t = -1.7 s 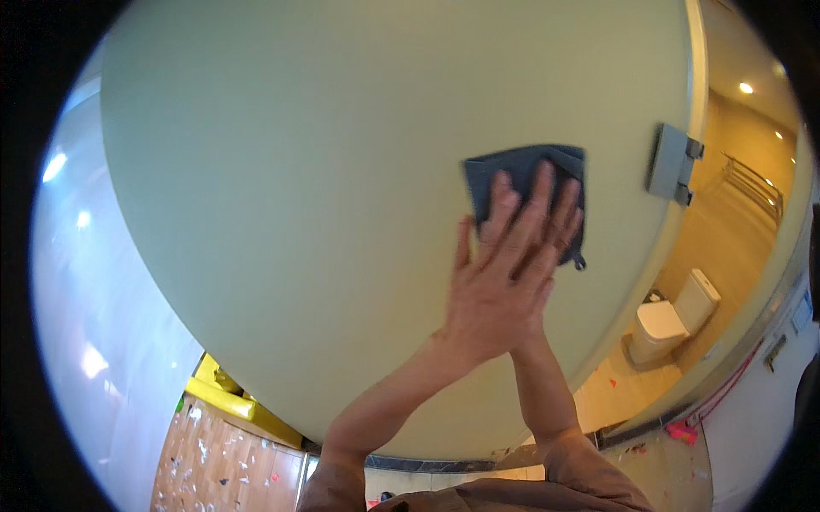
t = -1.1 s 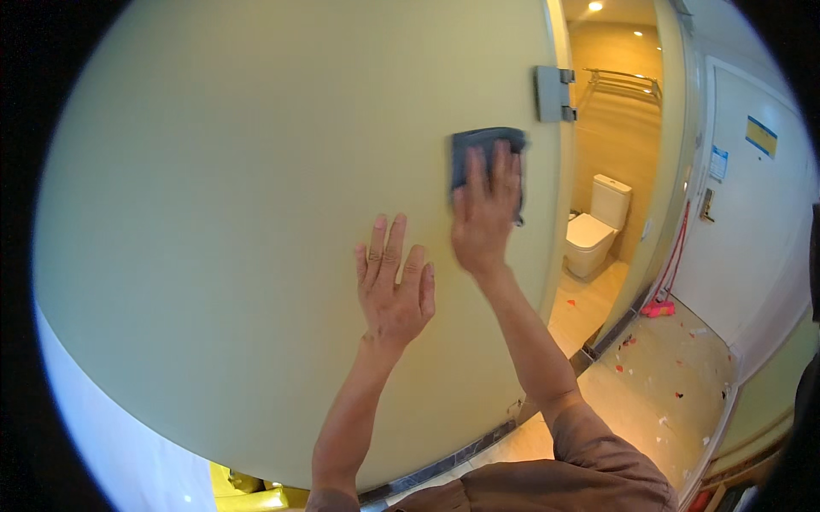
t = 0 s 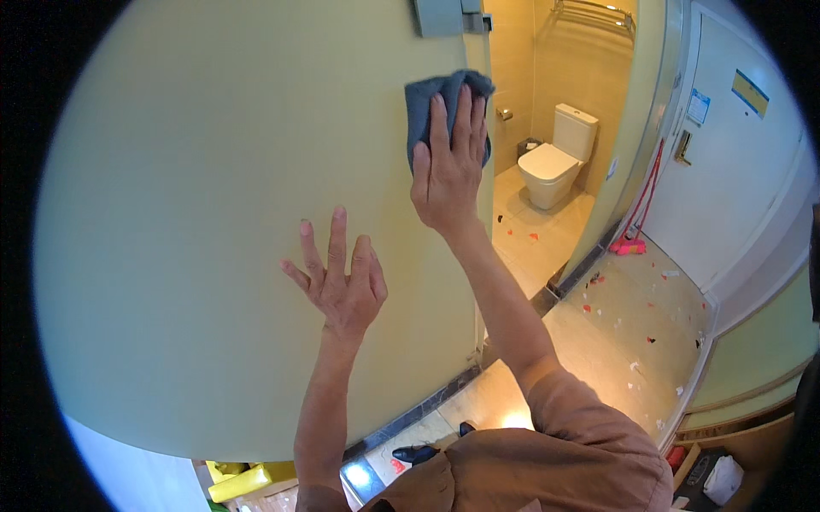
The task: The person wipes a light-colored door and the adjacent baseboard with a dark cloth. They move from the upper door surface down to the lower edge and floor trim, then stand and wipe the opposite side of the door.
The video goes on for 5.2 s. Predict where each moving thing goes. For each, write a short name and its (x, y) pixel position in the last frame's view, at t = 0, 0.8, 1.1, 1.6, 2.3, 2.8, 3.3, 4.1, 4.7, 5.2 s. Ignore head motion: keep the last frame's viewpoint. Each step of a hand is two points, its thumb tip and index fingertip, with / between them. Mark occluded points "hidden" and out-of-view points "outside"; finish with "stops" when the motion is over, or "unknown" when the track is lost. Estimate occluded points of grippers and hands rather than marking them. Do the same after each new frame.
dark blue-gray cloth: (447, 113) (462, 219) (453, 134) (354, 138) (258, 207) (256, 216) (366, 328) (383, 253) (426, 313) (438, 276)
left hand: (363, 248)/(363, 240) (360, 251)/(360, 246) (359, 251)/(363, 249) (358, 260)/(364, 257) (311, 295)/(297, 277) (308, 266)/(284, 225) (403, 353)/(385, 339) (419, 294)/(416, 271) (446, 343)/(444, 331) (457, 316)/(454, 298)
right hand: (422, 143)/(438, 99) (449, 240)/(459, 211) (447, 156)/(455, 117) (341, 185)/(325, 144) (254, 250)/(239, 208) (285, 262)/(279, 227) (373, 351)/(364, 332) (375, 299)/(375, 273) (391, 353)/(392, 330) (423, 321)/(428, 295)

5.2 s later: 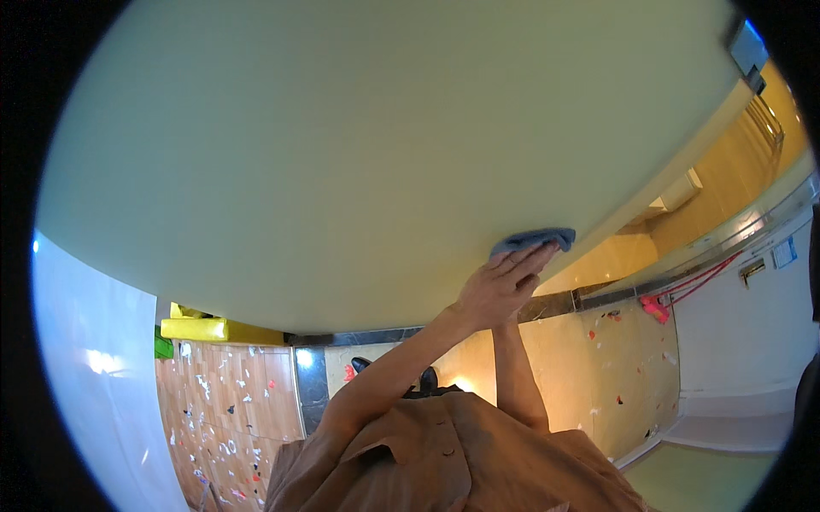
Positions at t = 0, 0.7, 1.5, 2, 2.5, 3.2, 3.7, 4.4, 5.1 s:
dark blue-gray cloth: (533, 241) (375, 263) (324, 230) (388, 226) (329, 242) (295, 164) (297, 124) (203, 132) (465, 20)
left hand: (529, 292)/(537, 273) (405, 301)/(393, 289) (372, 283)/(351, 269) (417, 301)/(405, 279) (341, 311)/(326, 300) (233, 264)/(225, 249) (233, 242)/(234, 231) (273, 244)/(270, 225) (254, 241)/(250, 236)
right hand: (488, 273)/(511, 252) (361, 293)/(357, 272) (317, 278)/(301, 252) (364, 254)/(363, 230) (320, 266)/(309, 245) (284, 198)/(279, 161) (272, 162)/(286, 111) (219, 168)/(208, 119) (420, 30)/outside

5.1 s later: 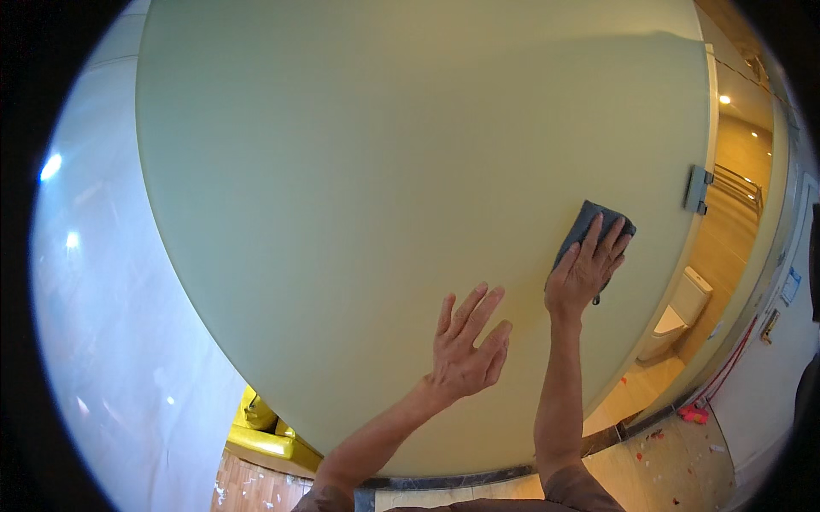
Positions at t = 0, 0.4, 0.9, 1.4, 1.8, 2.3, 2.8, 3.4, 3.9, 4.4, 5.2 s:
dark blue-gray cloth: (594, 241) (511, 229) (345, 228) (222, 222) (196, 247) (269, 364) (245, 281) (269, 342) (347, 247) (459, 290) (353, 319)
left hand: (500, 336)/(502, 331) (474, 321)/(478, 307) (363, 284)/(372, 259) (248, 266)/(238, 242) (220, 277)/(204, 257) (286, 379)/(266, 367) (278, 309)/(260, 286) (295, 365)/(279, 350) (256, 303)/(241, 279) (270, 309)/(256, 282) (366, 368)/(363, 346)
right hand: (578, 243)/(598, 215) (483, 237)/(503, 203) (322, 256)/(332, 219) (214, 246)/(213, 212) (190, 273)/(177, 247) (280, 372)/(259, 362) (240, 304)/(224, 274) (261, 352)/(243, 334) (322, 264)/(328, 229) (440, 287)/(482, 267) (326, 335)/(328, 308)

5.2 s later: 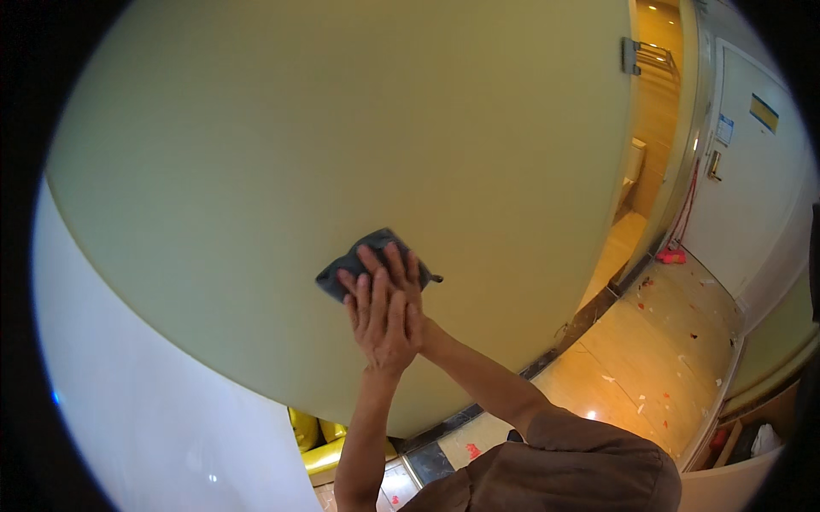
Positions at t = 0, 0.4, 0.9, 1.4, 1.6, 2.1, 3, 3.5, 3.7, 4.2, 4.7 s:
dark blue-gray cloth: (373, 265) (508, 203) (520, 232) (358, 328) (319, 357) (399, 288) (358, 365) (311, 380) (327, 410) (378, 413) (321, 388)
left hand: (409, 307)/(397, 286) (502, 273)/(507, 259) (464, 317)/(465, 306) (360, 383)/(351, 370) (335, 396)/(331, 381) (408, 338)/(397, 318) (358, 367)/(373, 369) (314, 381)/(317, 387) (329, 409)/(334, 412) (384, 412)/(384, 417) (328, 387)/(316, 392)
right hand: (351, 298)/(342, 267) (486, 219)/(501, 190) (514, 234)/(535, 215) (346, 355)/(338, 335) (316, 379)/(298, 367) (389, 316)/(379, 300) (382, 384)/(364, 383) (327, 381)/(322, 385) (337, 408)/(333, 409) (393, 410)/(388, 411) (344, 386)/(338, 395)

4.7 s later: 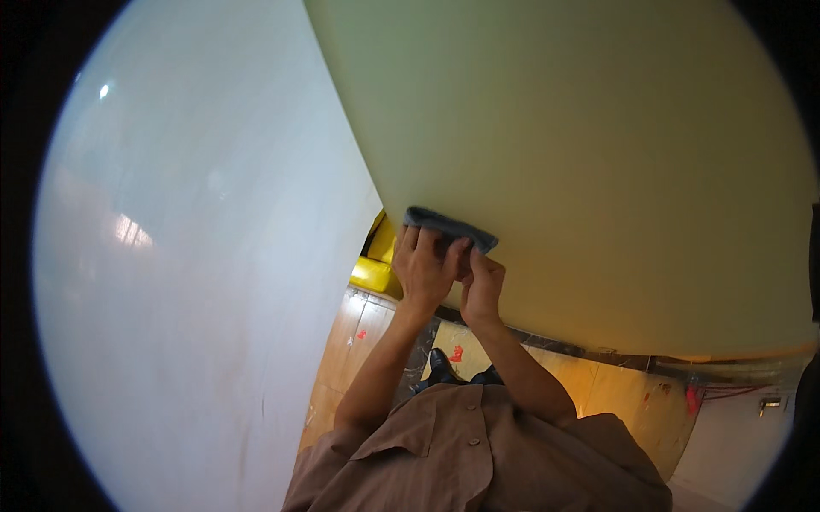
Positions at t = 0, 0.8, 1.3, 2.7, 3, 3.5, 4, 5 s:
dark blue-gray cloth: (451, 229) (518, 223) (493, 283) (598, 257) (576, 301) (586, 260) (606, 312) (651, 300)
left hand: (462, 236)/(443, 230) (528, 236)/(508, 246) (496, 285)/(488, 287) (593, 268)/(587, 268) (571, 304)/(567, 303) (588, 267)/(587, 276) (603, 313)/(596, 314) (653, 307)/(651, 308)
right hand: (478, 249)/(459, 251) (542, 252)/(524, 251) (508, 289)/(498, 287) (617, 277)/(604, 283) (587, 308)/(576, 303) (598, 283)/(589, 282) (615, 317)/(603, 313) (658, 310)/(647, 315)

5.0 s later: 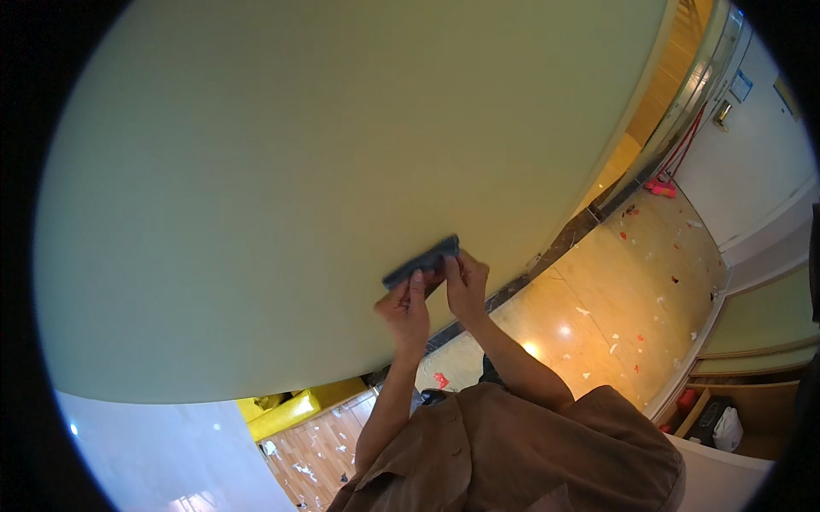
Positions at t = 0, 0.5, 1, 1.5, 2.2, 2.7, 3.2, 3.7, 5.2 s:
dark blue-gray cloth: (422, 262) (493, 247) (439, 249) (462, 214) (502, 230) (549, 198) (540, 176) (552, 209) (584, 152)
left hand: (417, 275)/(425, 272) (487, 257)/(487, 258) (432, 262)/(444, 259) (464, 240)/(465, 228) (504, 241)/(503, 240) (549, 213)/(548, 203) (547, 197)/(543, 185) (554, 218)/(554, 219) (545, 221)/(542, 215)
right hand: (446, 256)/(444, 268) (503, 245)/(494, 250) (457, 249)/(459, 251) (477, 212)/(484, 212) (509, 230)/(511, 233) (556, 197)/(554, 201) (556, 174)/(555, 181) (553, 209)/(551, 209) (572, 161)/(588, 138)

